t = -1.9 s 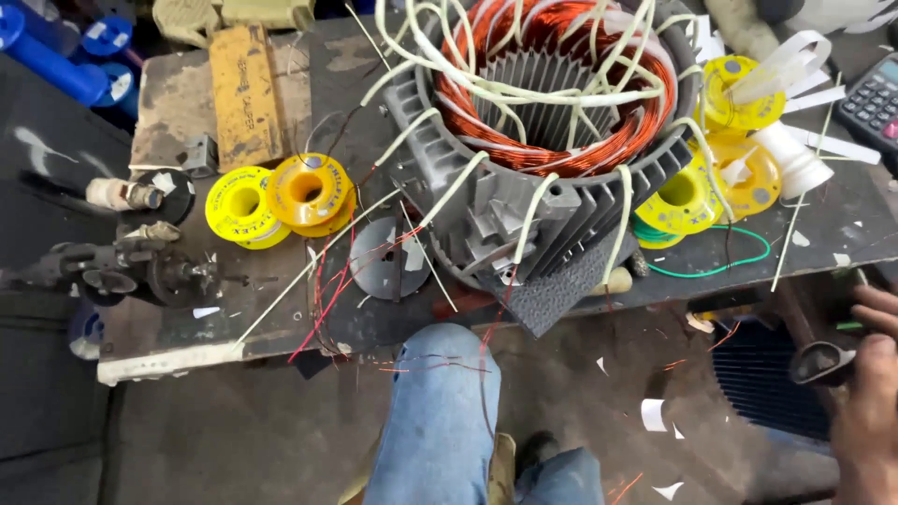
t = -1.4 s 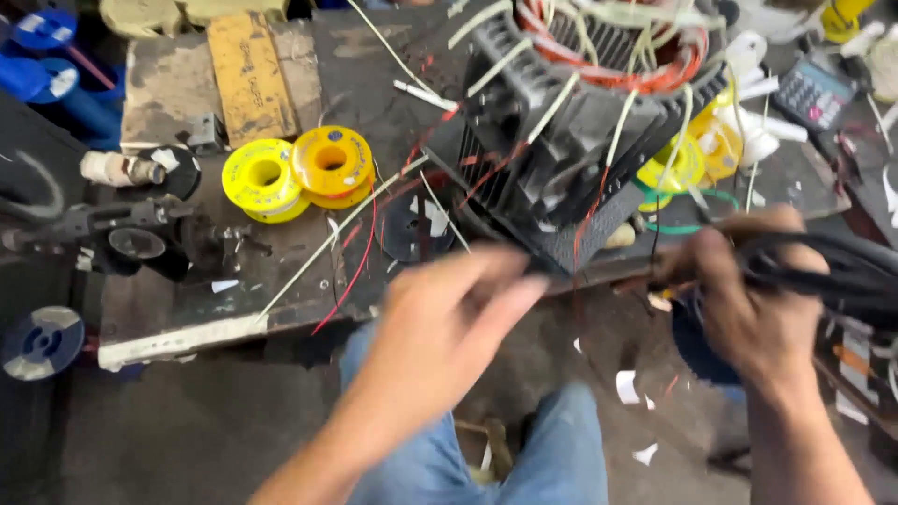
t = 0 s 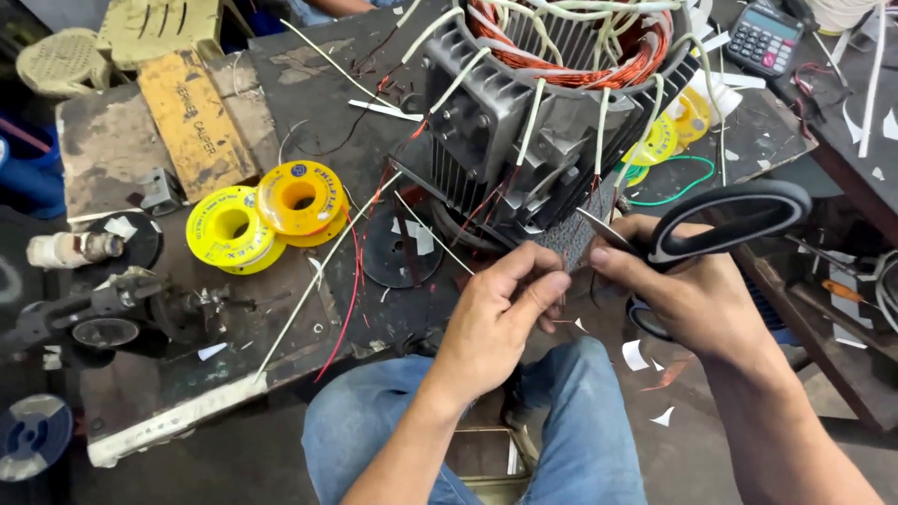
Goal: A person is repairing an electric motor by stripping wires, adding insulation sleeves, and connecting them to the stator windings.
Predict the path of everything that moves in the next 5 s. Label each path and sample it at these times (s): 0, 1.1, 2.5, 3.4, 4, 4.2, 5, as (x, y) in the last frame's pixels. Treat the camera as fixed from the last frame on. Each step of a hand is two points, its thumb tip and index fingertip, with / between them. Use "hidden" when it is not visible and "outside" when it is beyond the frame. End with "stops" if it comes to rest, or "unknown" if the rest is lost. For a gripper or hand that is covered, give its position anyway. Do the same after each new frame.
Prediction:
black and grey handled scissors: (688, 238) (677, 440) hidden (646, 351) (623, 287) (621, 287) (620, 424)
copper winding lead wire: (578, 238) (564, 372) (575, 276) (549, 260) (544, 284) stops
left hand: (565, 278)/(560, 291) (544, 245)/(527, 204) (546, 225)/(559, 200) (525, 375)/(536, 357) (530, 384)/(536, 361) (530, 389)/(537, 365) (522, 401)/(525, 398)
right hand: (593, 252)/(603, 272) (615, 434)/(595, 412) outside/(545, 503) (592, 347)/(571, 332) (589, 268)/(570, 249) (588, 268)/(575, 244) (581, 436)/(562, 386)

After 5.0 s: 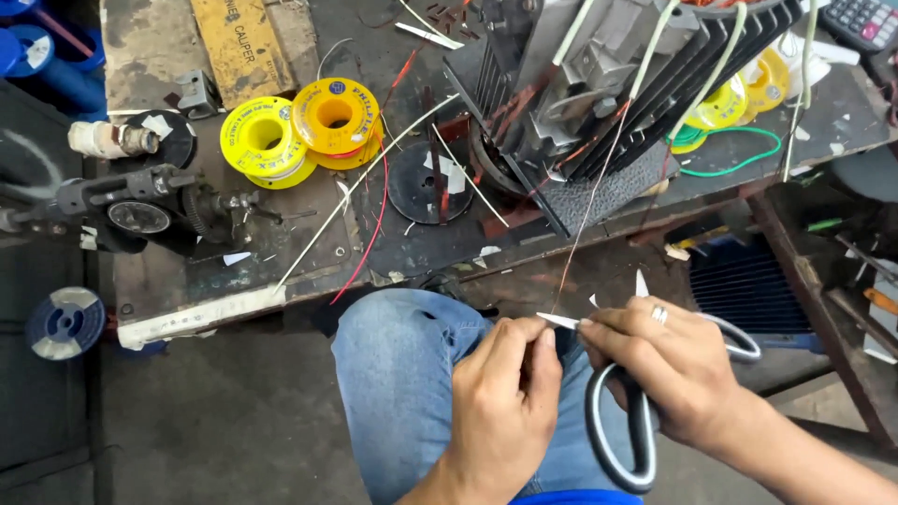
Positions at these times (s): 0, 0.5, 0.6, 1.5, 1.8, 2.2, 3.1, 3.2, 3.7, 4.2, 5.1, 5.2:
black and grey handled scissors: (645, 372) (669, 244) (668, 228) (697, 190) (624, 355) (589, 359) (662, 175) (677, 166) (626, 316) (613, 365) (607, 346) (601, 371)
copper winding lead wire: (586, 213) (585, 229) (586, 233) (567, 240) (550, 210) (568, 207) (560, 224) (553, 222) (551, 219) (556, 215) (546, 219) (546, 222)
left hand: (545, 336)/(548, 334) (549, 355)/(558, 344) (555, 365)/(566, 353) (590, 373)/(549, 358) (476, 318)/(499, 321) (495, 327)/(524, 332) (488, 335)/(522, 343) (491, 333)/(522, 339) (507, 333)/(522, 336) (530, 355)/(520, 336) (527, 352)/(511, 329) (528, 351)/(514, 335)
right hand: (602, 377)/(588, 328) (640, 214)/(624, 197) (631, 194)/(634, 174) (616, 176)/(608, 180) (590, 337)/(582, 292) (569, 318)/(555, 297) (636, 115)/(654, 124) (628, 116)/(660, 137) (573, 281)/(585, 279) (570, 364)/(553, 325) (583, 331)/(570, 293) (560, 355)/(552, 325)

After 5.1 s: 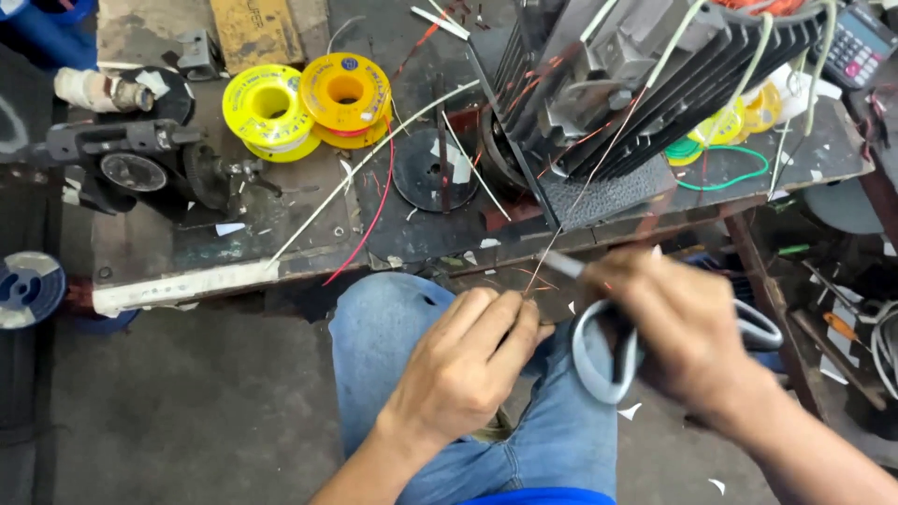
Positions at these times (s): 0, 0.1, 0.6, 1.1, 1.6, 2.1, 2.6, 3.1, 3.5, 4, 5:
black and grey handled scissors: (624, 330) (615, 354) (582, 356) (599, 318) (669, 200) (697, 153) (678, 152) (735, 162) (668, 381) (617, 375) (689, 181)
copper winding lead wire: (578, 199) (580, 201) (576, 204) (580, 198) (582, 220) (551, 192) (566, 175) (573, 206) (605, 205) (596, 211) (592, 222)
left hand: (548, 329)/(532, 306) (550, 328)/(535, 313) (483, 300)/(512, 311) (491, 307)/(522, 317) (491, 317)/(526, 335) (505, 339)/(506, 307) (521, 278)/(504, 252) (473, 274)/(486, 264) (548, 331)/(552, 322) (547, 335)/(543, 327) (542, 346)/(547, 344)
right hand: (604, 312)/(588, 277) (575, 336)/(568, 308) (569, 334)/(557, 298) (595, 283)/(577, 256) (665, 138)/(666, 148) (644, 118)/(661, 74) (637, 108)/(635, 90) (679, 125)/(676, 101) (636, 331)/(623, 298) (580, 339)/(571, 324) (674, 121)/(686, 118)

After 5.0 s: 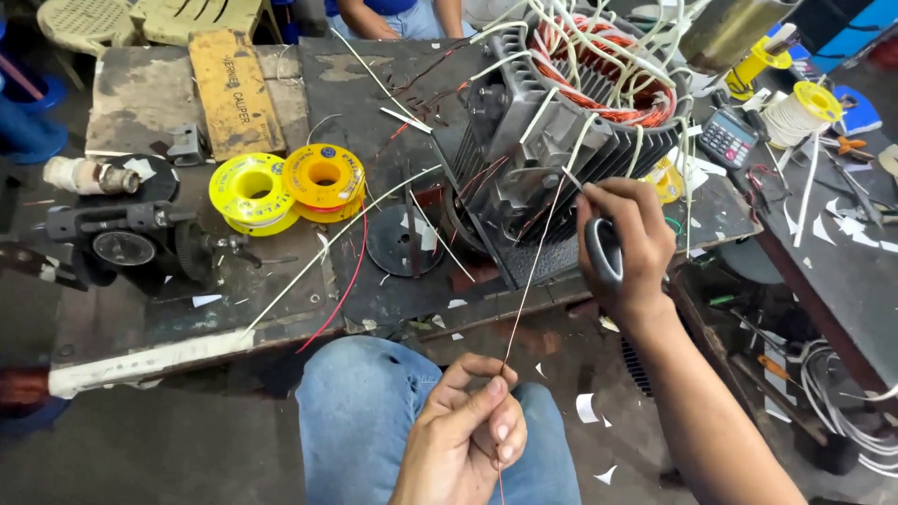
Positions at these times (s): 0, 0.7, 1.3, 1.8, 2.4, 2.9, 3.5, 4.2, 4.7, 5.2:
black and grey handled scissors: (600, 238) (592, 351) (609, 255) (609, 264) (630, 259) (701, 279) (573, 354) (559, 283) (612, 248) (580, 353)
copper winding lead wire: (533, 274) (528, 264) (532, 271) (536, 277) (535, 264) (497, 263) (528, 256) (515, 271) (520, 266) (512, 265)
left hand: (502, 383)/(506, 381) (498, 374)/(504, 370) (506, 386)/(513, 374) (549, 383)/(543, 377) (518, 373)/(515, 372) (454, 327)/(463, 335) (467, 356)/(479, 356) (460, 362)/(481, 366) (465, 364)/(480, 363) (457, 359)/(471, 359)
right hand: (583, 195)/(591, 193) (567, 324)/(550, 305) (574, 217)/(579, 223) (585, 232)/(599, 193) (585, 234)/(586, 190) (628, 241)/(634, 237) (551, 326)/(536, 297) (544, 231)/(551, 221) (561, 228)/(568, 237) (547, 324)/(540, 321)

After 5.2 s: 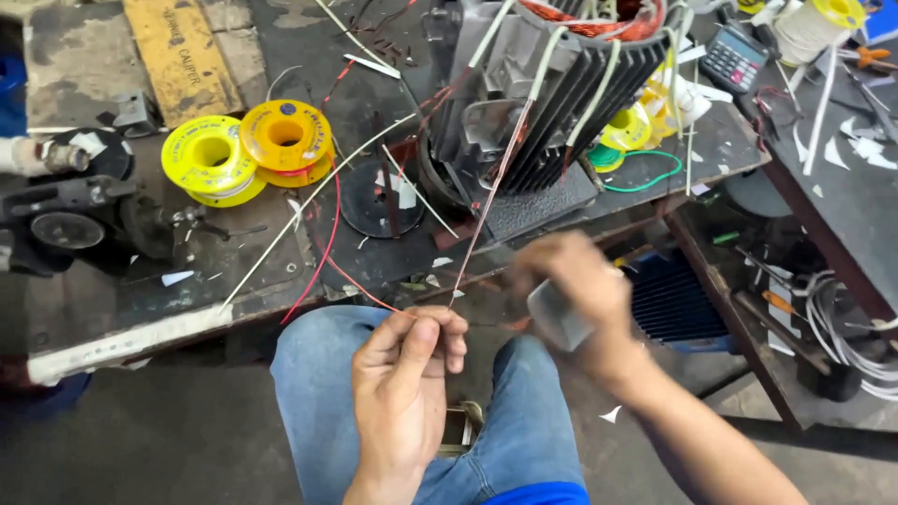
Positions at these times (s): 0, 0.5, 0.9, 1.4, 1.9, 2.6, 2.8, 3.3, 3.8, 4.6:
black and grey handled scissors: (561, 309) (543, 284) (568, 192) (548, 267) (555, 268) (609, 143) (612, 138) (655, 284) (564, 260) (571, 187)
copper winding lead wire: (484, 217) (487, 216) (493, 219) (485, 211) (486, 211) (439, 129) (457, 159) (501, 213) (499, 224) (492, 222)
left hand: (430, 324)/(445, 323) (436, 327)/(455, 331) (448, 332)/(457, 331) (453, 320)/(460, 319) (455, 325)/(457, 339) (289, 101)/(305, 123) (356, 155)/(368, 129) (458, 315)/(461, 346) (478, 325)/(484, 356) (459, 330)/(471, 356)
right hand: (523, 280)/(517, 277) (524, 248)/(514, 238) (547, 144)/(540, 151) (508, 227)/(509, 221) (520, 227)/(510, 211) (545, 107)/(555, 80) (549, 116)/(553, 88) (592, 225)/(602, 222) (541, 224)/(540, 208) (543, 125)/(553, 121)

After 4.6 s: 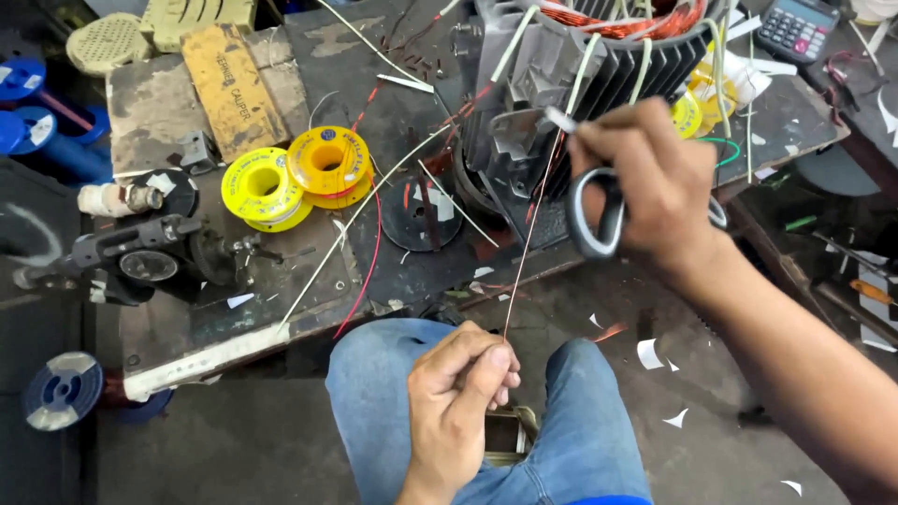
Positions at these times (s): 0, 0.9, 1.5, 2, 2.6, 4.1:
black and grey handled scissors: (610, 196) (564, 383) (633, 203) (695, 183) (599, 321) (600, 187)
copper winding lead wire: (529, 238) (522, 224) (548, 236) (533, 203) (526, 214) (508, 221)
left hand: (502, 349)/(517, 374) (487, 338)/(501, 361) (549, 361)/(537, 349) (458, 321)/(461, 319) (470, 348)/(489, 353) (462, 347)/(478, 346)
right hand: (577, 136)/(587, 130) (551, 394)/(515, 331) (576, 176)/(597, 107) (618, 186)/(627, 128) (544, 298)/(530, 277) (556, 146)/(550, 141)

